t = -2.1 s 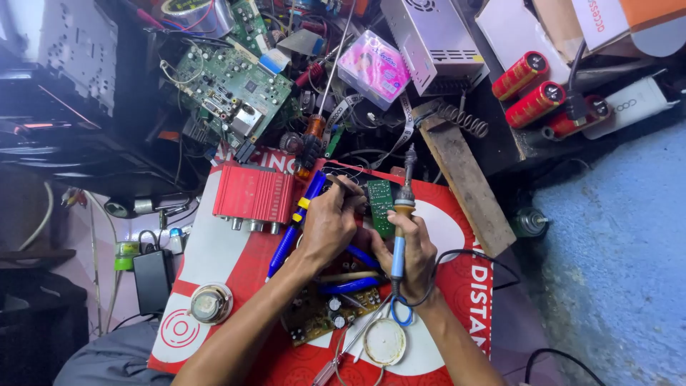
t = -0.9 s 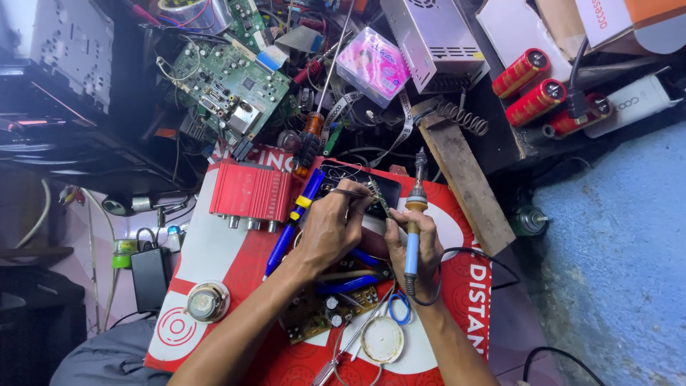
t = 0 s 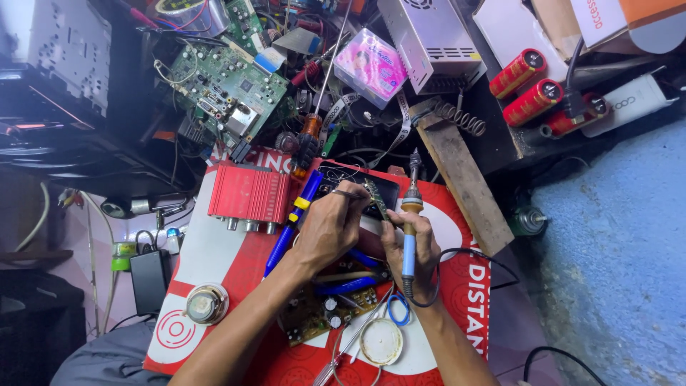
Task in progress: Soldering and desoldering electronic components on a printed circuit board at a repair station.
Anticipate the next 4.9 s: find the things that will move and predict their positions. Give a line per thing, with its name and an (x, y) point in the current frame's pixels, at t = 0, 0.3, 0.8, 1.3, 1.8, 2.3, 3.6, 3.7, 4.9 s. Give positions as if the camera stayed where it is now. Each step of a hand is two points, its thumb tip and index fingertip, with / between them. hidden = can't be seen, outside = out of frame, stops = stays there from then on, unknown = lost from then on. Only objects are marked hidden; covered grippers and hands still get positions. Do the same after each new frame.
metal tweezers: (347, 194) (351, 196) (353, 198) (353, 198) (352, 197) (352, 196) (371, 190) stops

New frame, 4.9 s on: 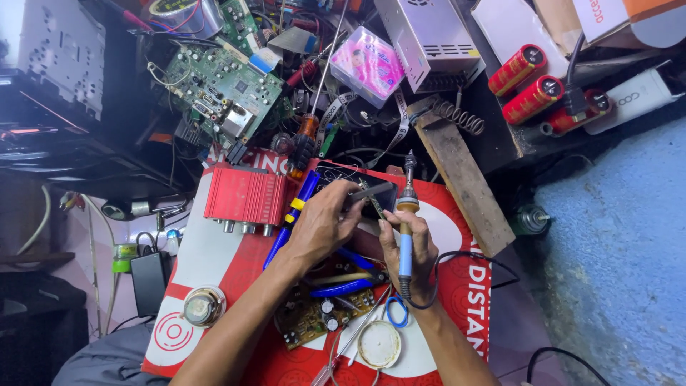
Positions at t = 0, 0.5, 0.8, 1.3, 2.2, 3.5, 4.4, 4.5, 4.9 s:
blue-handled soldering iron: (407, 212) (412, 212) (415, 212) (403, 188) (393, 180) (405, 183) (415, 193) stops
small green circuit board: (375, 205) (379, 206) (378, 206) (356, 195) (361, 202) (373, 205) (379, 209) stops
metal tweezers: (370, 192) (386, 219) (370, 206) (327, 167) (344, 174) (333, 214) (353, 250) (352, 254) (354, 258)
left hand: (362, 206)/(361, 192) (359, 206)/(379, 197) (369, 204)/(373, 198) (342, 183)/(345, 180) (354, 190)/(357, 191) (351, 200)/(359, 187) (363, 228)/(374, 215) stops
right hand: (384, 220)/(396, 216) (391, 220)/(406, 214) (387, 220)/(404, 214) (357, 211)/(395, 188) (352, 222)/(383, 184) (351, 221)/(397, 185) (366, 217)/(405, 198) (365, 217)/(406, 198) (371, 223)/(411, 203)

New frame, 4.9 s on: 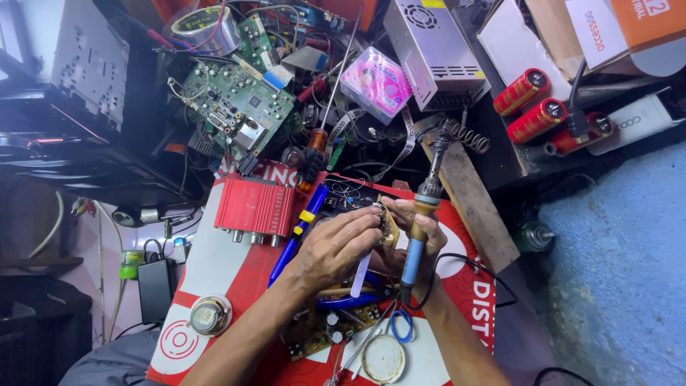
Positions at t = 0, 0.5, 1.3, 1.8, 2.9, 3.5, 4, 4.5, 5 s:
blue-handled soldering iron: (424, 211) (427, 209) (424, 213) (420, 215) (416, 218) (396, 206) (388, 202) (402, 212) (397, 204)
small green circuit board: (389, 227) (393, 229) (391, 238) (385, 231) (382, 230) (367, 215) (361, 218) stops
metal tweezers: (361, 272) (359, 277) (388, 221) (344, 233) (350, 261) (348, 201) (322, 179) (332, 187) (336, 189)
left hand: (370, 247)/(384, 232) (378, 249)/(384, 235) (364, 218)/(377, 205) (350, 224)/(365, 210) (376, 247)/(377, 232) (358, 205)/(360, 203) (346, 192)/(345, 190) (349, 197)/(349, 196) (353, 199)/(352, 198)
right hand: (376, 237)/(417, 219) (365, 235)/(420, 216) (364, 241)/(419, 218) (363, 240)/(417, 221) (361, 241)/(409, 223) (361, 226)/(389, 209) (362, 228)/(376, 202) (371, 246)/(393, 215) (353, 229)/(387, 205)

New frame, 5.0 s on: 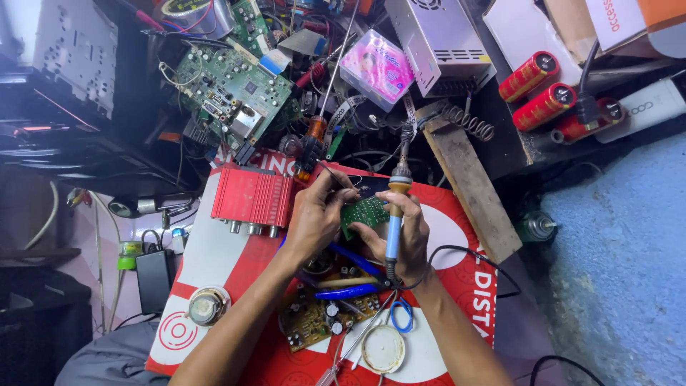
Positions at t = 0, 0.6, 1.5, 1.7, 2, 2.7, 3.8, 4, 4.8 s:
blue-handled soldering iron: (399, 195) (398, 196) (398, 194) (400, 199) (420, 200) (443, 205) stops
metal tweezers: (336, 179) (328, 181) (319, 178) (321, 181) stops
right hand: (353, 220)/(388, 196) (356, 216)/(387, 197) (353, 216)/(385, 196) (356, 219)/(389, 202) (381, 213)/(410, 204) (463, 201)/(449, 201) (457, 197)/(442, 204) stops

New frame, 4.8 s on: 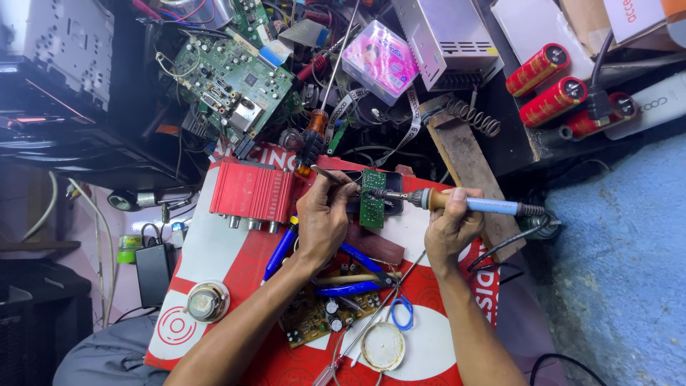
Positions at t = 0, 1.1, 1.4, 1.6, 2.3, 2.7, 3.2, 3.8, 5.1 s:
blue-handled soldering iron: (443, 200) (389, 205) (393, 194) (398, 194) (415, 204) (424, 204) (417, 205) (416, 200) (410, 201)
metal tweezers: (327, 175) (323, 171) (325, 173) (310, 172) (356, 172) (358, 175) (347, 173) (317, 150) (317, 164)
left hand: (353, 182)/(352, 184) (347, 177)/(345, 179) (351, 177)/(349, 180) (342, 175)/(343, 176) (364, 191)/(364, 191) (367, 194)/(367, 192) (365, 195)/(364, 196) (330, 172)/(342, 158) (348, 174)/(337, 169)
right hand: (461, 193)/(446, 203) (367, 222)/(374, 216) (361, 216)/(382, 207) (369, 208)/(386, 206) (383, 204)/(399, 214) (394, 203)/(407, 213) (390, 203)/(402, 213) (389, 200)/(401, 207) (381, 202)/(393, 210)

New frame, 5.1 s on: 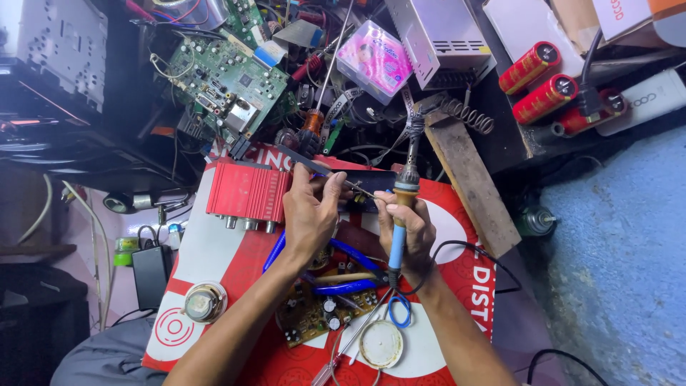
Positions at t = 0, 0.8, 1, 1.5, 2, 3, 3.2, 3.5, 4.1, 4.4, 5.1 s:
blue-handled soldering iron: (404, 200) (416, 204) (421, 204) (417, 206) (418, 207) (416, 202) (414, 205) (418, 207) (417, 209) (423, 203) (434, 198)
metal tweezers: (311, 165) (301, 164) (302, 168) (303, 165) (303, 165) (311, 167) (303, 164) (301, 164) (306, 165) (305, 165) (297, 162)
right hand: (376, 201)/(388, 209) (385, 201)/(400, 214) (388, 199)/(403, 213) (387, 201)/(402, 215) (388, 203)/(402, 217) (386, 198)/(399, 212) (383, 201)/(397, 213) (384, 202)/(400, 216) (383, 202)/(400, 214) (390, 200)/(408, 213) (397, 195)/(421, 205)

